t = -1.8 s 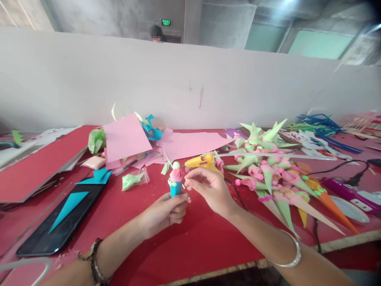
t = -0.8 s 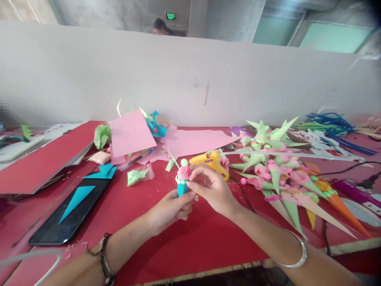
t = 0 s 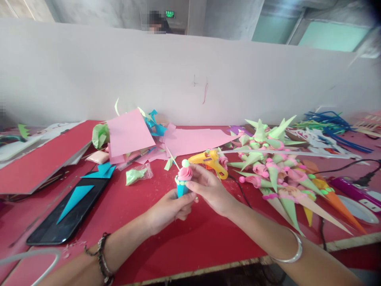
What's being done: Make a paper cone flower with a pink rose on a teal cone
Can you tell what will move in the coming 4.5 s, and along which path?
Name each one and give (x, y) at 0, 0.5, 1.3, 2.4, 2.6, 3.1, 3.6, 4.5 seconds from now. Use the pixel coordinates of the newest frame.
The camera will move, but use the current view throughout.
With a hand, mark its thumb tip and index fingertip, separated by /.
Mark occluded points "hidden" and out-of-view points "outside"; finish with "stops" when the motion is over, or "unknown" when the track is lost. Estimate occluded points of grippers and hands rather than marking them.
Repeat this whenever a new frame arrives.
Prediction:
teal paper cone with pink rose: (183, 184) (183, 184) (168, 175) stops
left hand: (195, 193)/(190, 203) (196, 195)/(186, 205) (184, 178)/(177, 190) (187, 183)/(183, 190) (185, 181)/(181, 186) (182, 178)/(177, 191) (184, 178)/(181, 188) (184, 180)/(175, 189)
right hand: (186, 185)/(184, 172) (186, 187)/(182, 177) (186, 185)/(183, 181) (190, 184)/(188, 185) (192, 178)/(190, 179) (188, 183)/(186, 185) (194, 177)/(191, 180) (193, 174)/(184, 171)

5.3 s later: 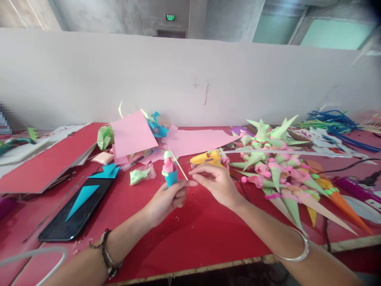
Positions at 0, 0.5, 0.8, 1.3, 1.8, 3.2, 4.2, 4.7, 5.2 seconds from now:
teal paper cone with pink rose: (171, 176) (173, 177) (171, 179) (178, 181) (180, 182) (184, 185) (183, 192) (190, 202) (191, 198)
left hand: (187, 180)/(195, 185) (190, 183)/(196, 192) (191, 184)/(194, 194) (194, 188)/(197, 202) (196, 190)/(199, 203) (199, 195)/(200, 206) (191, 204)/(192, 206) (190, 206)/(190, 204) (194, 209)/(194, 207)
right hand: (195, 175)/(190, 176) (197, 171)/(190, 169) (198, 171)/(198, 173) (198, 169)/(195, 170) (195, 180)/(192, 179) (186, 184)/(184, 168) (185, 204)/(180, 169) (185, 220)/(176, 202) (184, 213)/(180, 198)

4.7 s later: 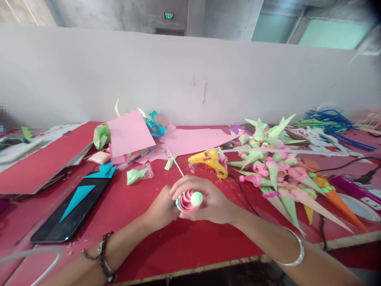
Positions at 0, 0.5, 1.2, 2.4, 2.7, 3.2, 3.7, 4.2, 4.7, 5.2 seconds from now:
teal paper cone with pink rose: (187, 202) (188, 198) (165, 177) (182, 179) (183, 179) (182, 179) (183, 178) (183, 176) (184, 178) (187, 184)
left hand: (187, 205)/(187, 203) (191, 209)/(191, 207) (185, 182)/(186, 195) (182, 176)/(191, 193) (184, 176)/(192, 193) (184, 179)/(190, 193) (188, 181)/(185, 195) (188, 183)/(185, 197) (188, 184)/(184, 198) (197, 198)/(199, 186)
right hand: (182, 220)/(172, 202) (180, 213)/(177, 198) (184, 189)/(179, 191) (193, 175)/(190, 174) (193, 175)/(190, 173) (191, 173)/(184, 173) (189, 175)/(188, 164) (187, 177)/(183, 165) (188, 176)/(182, 166) (186, 187)/(181, 173)

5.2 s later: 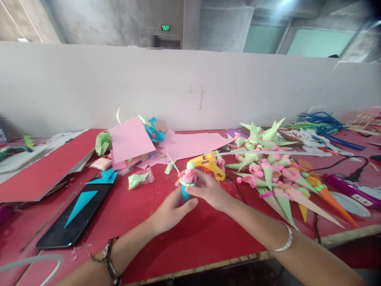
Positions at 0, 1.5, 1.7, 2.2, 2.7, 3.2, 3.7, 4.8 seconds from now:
teal paper cone with pink rose: (187, 187) (193, 196) (192, 191) stops
small plastic bag of light green clay: (141, 180) (144, 177) (146, 175) (170, 186) (177, 192) (178, 191) (158, 177) (149, 174)
left hand: (196, 199)/(199, 188) (151, 179)/(148, 163) (154, 178)/(151, 167) (177, 194)/(176, 175) (185, 201)/(185, 180) (187, 201)/(187, 178) (166, 178)/(163, 161) (185, 184)/(189, 196)
right hand: (186, 189)/(181, 176) (184, 200)/(182, 177) (185, 197)/(183, 173) (185, 187)/(176, 183) (185, 192)/(182, 191) (186, 191)/(187, 194) (192, 174)/(191, 179) (187, 185)/(186, 188)

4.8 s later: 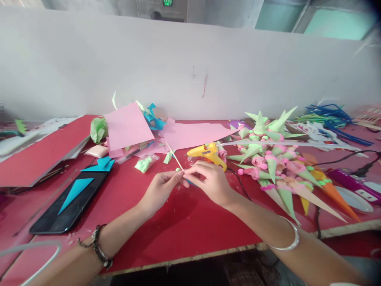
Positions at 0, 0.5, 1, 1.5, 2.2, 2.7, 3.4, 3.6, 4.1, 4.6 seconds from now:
teal paper cone with pink rose: (189, 180) (189, 180) (189, 180) (189, 180) (191, 185) (180, 178) (180, 175) stops
left hand: (183, 173)/(188, 186) (181, 171)/(180, 186) (183, 172)/(185, 187) (180, 175)/(178, 188) (180, 181)/(181, 183) (189, 185)/(187, 182) (187, 179)/(187, 178) (187, 179)/(187, 178) (189, 181)/(186, 180) (191, 184)/(187, 179)
right hand: (186, 175)/(184, 178) (184, 175)/(172, 169) (188, 170)/(185, 173) (190, 166)/(189, 175) (186, 175)/(188, 181) (185, 176)/(185, 181) (191, 164)/(189, 162) (192, 163)/(188, 161) (193, 163)/(193, 170) (194, 163)/(188, 163)

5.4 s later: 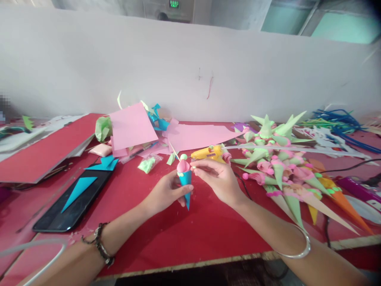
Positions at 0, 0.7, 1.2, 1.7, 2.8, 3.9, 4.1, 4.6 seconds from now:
teal paper cone with pink rose: (186, 179) (186, 180) (186, 180) (187, 181) (196, 194) (193, 191) (187, 193) (189, 194)
small plastic bag of light green clay: (149, 164) (149, 164) (149, 164) (149, 164) (149, 164) (158, 167) (161, 169) (174, 176)
left hand: (195, 187)/(191, 180) (197, 188)/(193, 180) (195, 188)/(193, 176) (196, 190)/(194, 179) (191, 193)/(193, 189) (160, 169)/(158, 151) (169, 170)/(163, 159) (181, 182)/(179, 163)
right hand: (196, 170)/(191, 166) (191, 177)/(187, 174) (189, 178)/(187, 164) (189, 181)/(184, 169) (184, 203)/(181, 191) (185, 183)/(187, 163) (186, 184)/(185, 167) (194, 175)/(183, 174)

